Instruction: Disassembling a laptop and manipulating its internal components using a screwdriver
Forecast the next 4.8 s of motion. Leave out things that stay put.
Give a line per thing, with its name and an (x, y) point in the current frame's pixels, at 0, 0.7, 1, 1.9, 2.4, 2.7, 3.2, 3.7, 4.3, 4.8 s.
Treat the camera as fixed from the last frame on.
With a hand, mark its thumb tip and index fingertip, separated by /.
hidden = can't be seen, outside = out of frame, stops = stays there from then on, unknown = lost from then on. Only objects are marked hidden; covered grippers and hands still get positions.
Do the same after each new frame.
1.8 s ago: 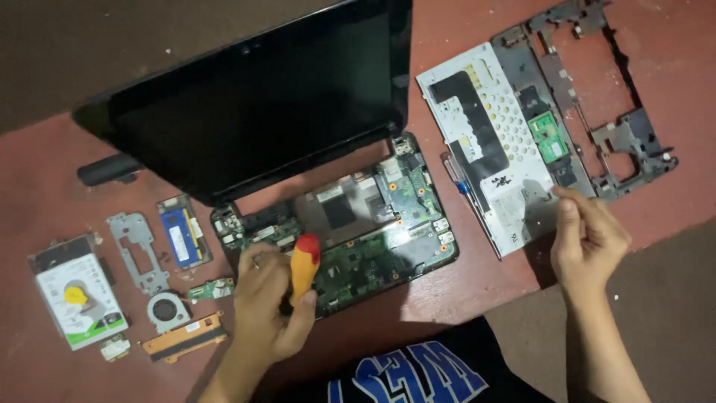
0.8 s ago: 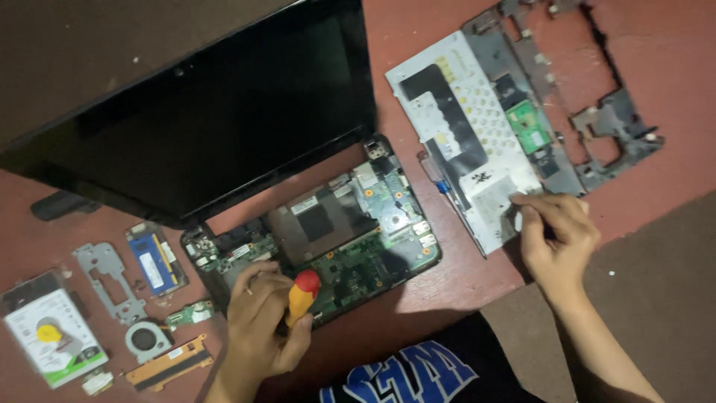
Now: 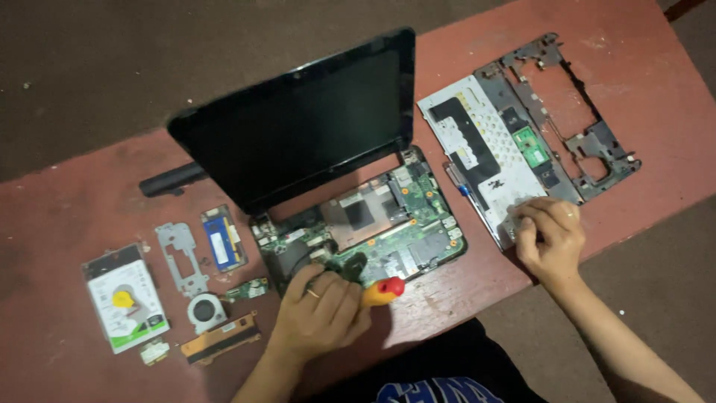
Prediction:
yellow screwdriver with red cap: (376, 294) (433, 351) (438, 375) (424, 345) (461, 304) (515, 276) (495, 288) (484, 290) (477, 288) (474, 284)
left hand: (368, 300)/(355, 290) (406, 346)/(420, 332) (410, 360)/(422, 345) (402, 336)/(406, 326) (435, 318)/(437, 292) (445, 290)/(427, 243) (421, 276)/(424, 263) (417, 275)/(419, 266) (415, 276)/(421, 270) (419, 280)/(423, 263)
right hand: (530, 214)/(515, 214) (532, 218)/(528, 214) (519, 240)/(520, 218) (492, 323)/(490, 292) (465, 319)/(503, 288) (513, 281)/(580, 267) (488, 292)/(545, 285) (473, 291)/(526, 289) (472, 286)/(509, 289) (468, 283)/(505, 283)

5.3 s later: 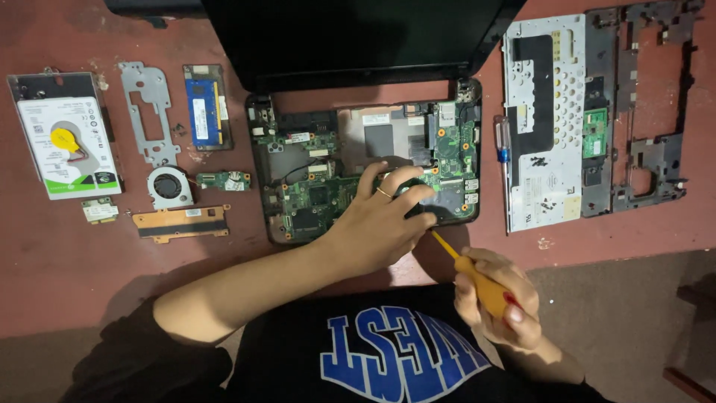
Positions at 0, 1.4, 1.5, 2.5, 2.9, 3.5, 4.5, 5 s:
yellow screwdriver with red cap: (479, 281) (478, 251) (478, 255) (467, 253) (468, 245) (477, 247) (463, 259) (466, 258)
right hand: (462, 284)/(514, 308) (477, 271)/(488, 283) (475, 304)/(498, 263) (474, 289)/(485, 266) (473, 272)/(490, 256) (504, 266)/(499, 245) (469, 300)/(477, 281) (470, 291)/(479, 266)

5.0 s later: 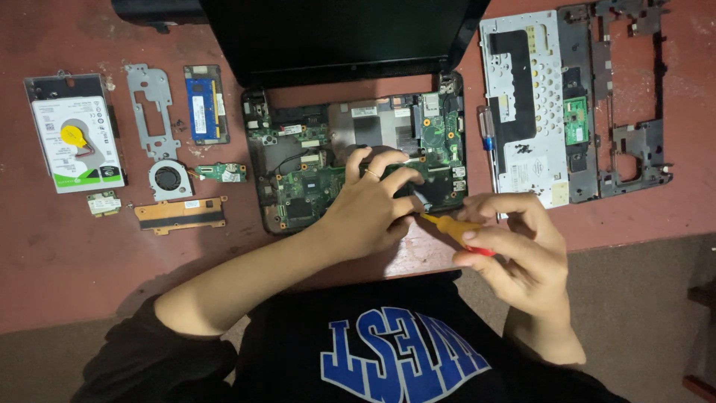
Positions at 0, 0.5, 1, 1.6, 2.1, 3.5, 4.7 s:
yellow screwdriver with red cap: (454, 228) (451, 233) (456, 229) (459, 225) (469, 224) (436, 222) (419, 205)
left hand: (408, 218)/(416, 210) (409, 221)/(420, 211) (406, 221)/(420, 209) (407, 219)/(420, 210) (406, 221)/(417, 212) (402, 214)/(401, 223) (413, 221)/(425, 195)
right hand: (459, 260)/(466, 236) (446, 266)/(461, 245) (455, 261)/(471, 233) (466, 246)/(477, 234) (492, 239)/(494, 228) (420, 222)/(410, 201) (556, 183)/(558, 179)

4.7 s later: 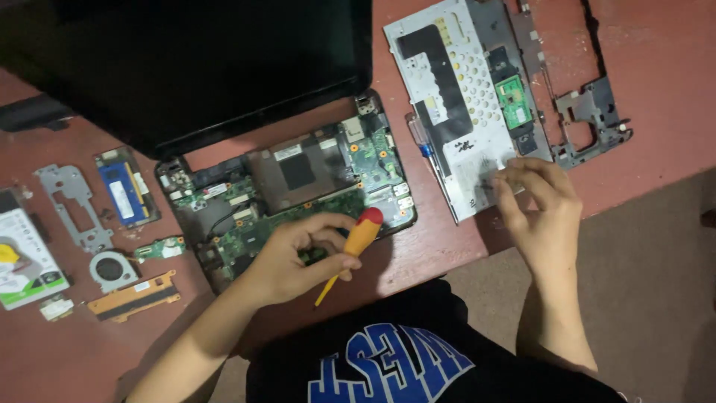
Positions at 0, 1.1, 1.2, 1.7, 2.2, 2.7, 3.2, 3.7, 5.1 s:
yellow screwdriver with red cap: (355, 244) (347, 245) (333, 245) (322, 242) (342, 241) (341, 234) (345, 233) (338, 270) (295, 324)
left hand: (351, 263)/(360, 232) (345, 265)/(354, 231) (332, 267)/(337, 225) (312, 262)/(322, 233) (332, 260)/(344, 232) (333, 246)/(345, 226) (337, 246)/(346, 226) (333, 283)/(351, 252) (248, 288)/(254, 284)
right hand: (497, 181)/(499, 178) (514, 189)/(508, 176) (493, 200)/(497, 183) (389, 238)/(384, 231) (383, 236)/(392, 221) (514, 195)/(507, 188) (516, 189)/(512, 189) (360, 284)/(355, 235) (300, 341)/(289, 305)

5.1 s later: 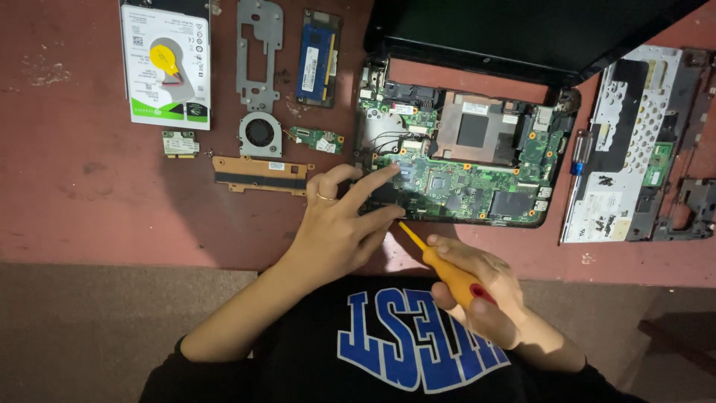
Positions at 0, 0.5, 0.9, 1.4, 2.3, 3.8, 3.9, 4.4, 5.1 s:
yellow screwdriver with red cap: (445, 269) (428, 270) (415, 266) (446, 242) (429, 261) (445, 250) (444, 246) (449, 250) (477, 230)
right hand: (448, 286)/(443, 249) (407, 289)/(445, 291) (404, 289)/(404, 255) (453, 269)/(453, 260) (445, 285)/(416, 291) (463, 268)/(450, 274) (458, 276)/(452, 278) (447, 293)/(469, 272) (512, 249)/(514, 229)

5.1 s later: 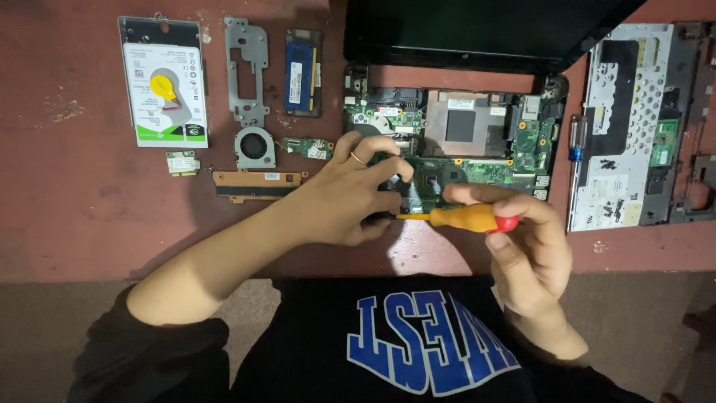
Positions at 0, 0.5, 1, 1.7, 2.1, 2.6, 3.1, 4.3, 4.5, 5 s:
yellow screwdriver with red cap: (461, 217) (449, 237) (452, 242) (472, 244) (556, 230) (628, 219) (614, 216) (467, 256) (454, 252) (445, 250)
left hand: (389, 221)/(392, 211) (390, 220)/(383, 212) (389, 221)/(382, 211) (391, 226)/(385, 211) (391, 224)/(411, 208) (406, 212)/(407, 215) (403, 201)/(396, 214) (394, 210)/(389, 202) (390, 207)/(383, 206) (391, 206)/(381, 209)
right hand: (498, 233)/(496, 213) (472, 257)/(478, 240) (476, 265)/(476, 273) (494, 262)/(505, 284) (588, 231)/(601, 247) (647, 231)/(693, 202) (628, 224)/(683, 198) (470, 271)/(516, 272) (456, 271)/(492, 268) (449, 270)/(481, 269)

